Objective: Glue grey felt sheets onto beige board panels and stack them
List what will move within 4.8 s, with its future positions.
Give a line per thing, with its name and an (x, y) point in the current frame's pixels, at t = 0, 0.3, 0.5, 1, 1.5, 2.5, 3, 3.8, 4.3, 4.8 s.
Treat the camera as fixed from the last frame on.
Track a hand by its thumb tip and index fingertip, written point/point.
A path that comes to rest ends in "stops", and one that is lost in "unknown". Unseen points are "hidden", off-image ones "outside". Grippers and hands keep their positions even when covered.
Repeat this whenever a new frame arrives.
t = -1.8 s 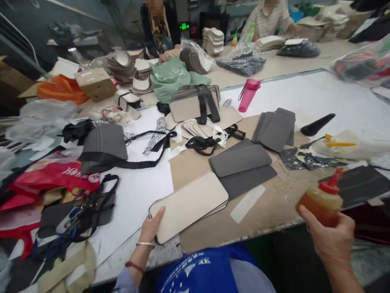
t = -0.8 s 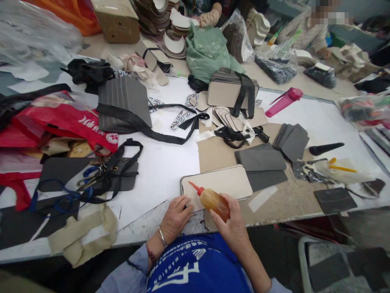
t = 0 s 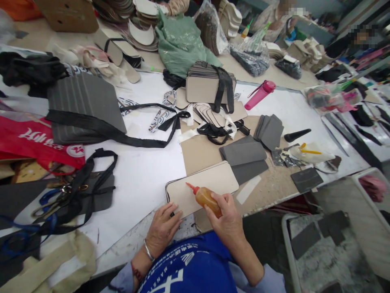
amber glue bottle with red nozzle: (207, 199) (227, 192) (235, 189) (231, 189) (197, 221) (248, 195) (212, 228) (232, 217) (245, 214) (263, 202)
beige rounded board panel: (202, 188) (202, 188) (202, 188) (202, 188) (202, 188) (202, 188) (202, 188) (202, 188) (209, 184) (205, 154)
left hand: (178, 219)/(182, 214) (178, 219)/(183, 213) (178, 219)/(183, 213) (179, 219)/(184, 214) (179, 221)/(183, 217) (181, 222)/(185, 219) (179, 223)/(183, 220) (179, 223)/(184, 220) (184, 212)/(191, 207) (175, 163)/(181, 161)
right hand: (209, 207)/(211, 196) (229, 198)/(231, 188) (235, 195)/(238, 186) (232, 196)/(233, 186) (203, 227)/(202, 213) (249, 202)/(252, 193) (218, 235)/(219, 222) (237, 225)/(237, 214) (250, 217)/(248, 208) (276, 203)/(266, 191)

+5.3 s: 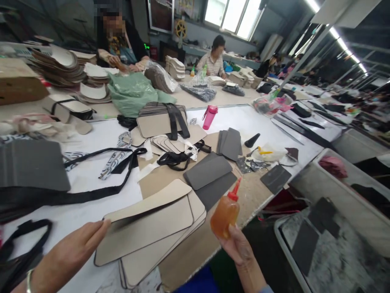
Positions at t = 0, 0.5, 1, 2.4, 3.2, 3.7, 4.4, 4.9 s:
amber glue bottle with red nozzle: (225, 214) (246, 189) (246, 193) stops
beige rounded board panel: (151, 202) (158, 194) (162, 193) (107, 179) stops
beige rounded board panel: (145, 230) (145, 230) (145, 230) (150, 218) (172, 228) (181, 227) (175, 254) (163, 242)
stack of beige board panels: (161, 248) (161, 248) (161, 248) (161, 248) (161, 248) (164, 223) (156, 230) (169, 228)
left hand: (88, 240)/(110, 224) (108, 212)/(120, 205) (106, 212)/(117, 206) (106, 233)/(106, 236) (139, 267)/(134, 275) (138, 278)/(142, 264) (124, 279)/(134, 255) (122, 276)/(128, 272)
right hand: (229, 221)/(221, 211) (240, 191)/(247, 189) (194, 228)/(193, 224) (167, 223)/(169, 229) (240, 202)/(247, 202) (147, 243)/(146, 240) (139, 243)/(145, 242) (240, 208)/(244, 205)

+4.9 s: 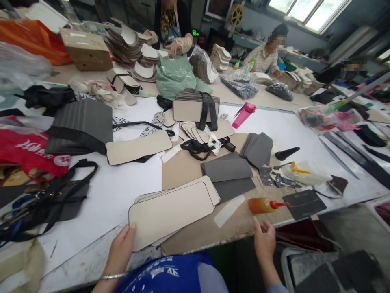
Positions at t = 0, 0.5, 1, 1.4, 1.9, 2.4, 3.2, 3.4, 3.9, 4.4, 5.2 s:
amber glue bottle with red nozzle: (262, 206) (264, 203) (217, 222) (182, 229) (176, 224) (172, 222) (211, 204) (210, 204) (175, 223) (160, 243) (223, 208)
beige rounded board panel: (171, 215) (178, 210) (181, 210) (178, 209) (175, 210) (176, 209) (177, 211) (177, 212) (177, 210) stops
left hand: (135, 225)/(139, 224) (140, 226)/(143, 225) stops
right hand: (252, 216)/(257, 216) (251, 203)/(265, 205) (215, 234)/(219, 209) (184, 242)/(186, 213) (176, 233)/(181, 213) (173, 229)/(175, 213) (212, 210)/(214, 200) (210, 211)/(212, 200) (178, 233)/(180, 217) (164, 252)/(164, 232) (224, 215)/(225, 204)

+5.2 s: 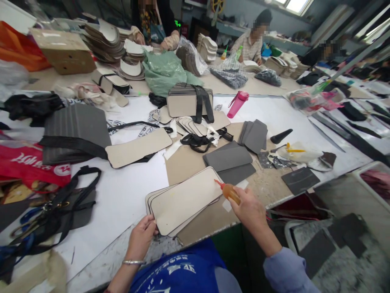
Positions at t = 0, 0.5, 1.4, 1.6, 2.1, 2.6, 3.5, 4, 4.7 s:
amber glue bottle with red nozzle: (231, 193) (197, 219) (223, 208) (202, 234) (231, 201) (207, 230) (218, 223) (222, 223) (193, 206)
beige rounded board panel: (186, 201) (190, 198) (188, 199) (188, 200) (188, 199) (189, 197) (153, 194) (104, 208) (104, 208)
left hand: (158, 221)/(159, 219) (157, 221)/(159, 218) (157, 219)/(159, 216) (158, 219)/(159, 215) (158, 220)/(159, 217) (157, 219)/(159, 216) (106, 225)/(112, 219) (46, 238)/(45, 235) (167, 232)/(173, 225)
right hand: (233, 199)/(232, 189) (201, 228)/(199, 213) (224, 216)/(225, 204) (208, 242)/(206, 225) (235, 208)/(234, 197) (210, 236)/(208, 220) (220, 226)/(223, 213) (230, 225)/(225, 207) (195, 212)/(194, 198)

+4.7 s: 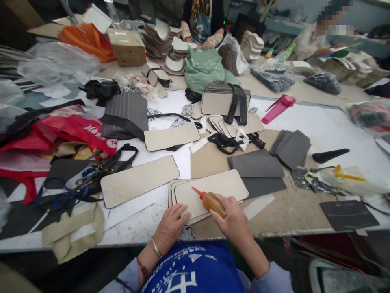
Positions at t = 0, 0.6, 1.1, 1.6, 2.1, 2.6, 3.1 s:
amber glue bottle with red nozzle: (213, 203) (242, 192) (223, 206) (201, 220) (253, 203) (220, 217) (253, 218)
right hand: (215, 211)/(215, 196) (245, 197)/(245, 188) (224, 212)/(225, 200) (204, 228)/(205, 214) (253, 208)/(256, 200) (224, 224)/(222, 210) (254, 225)/(258, 215)

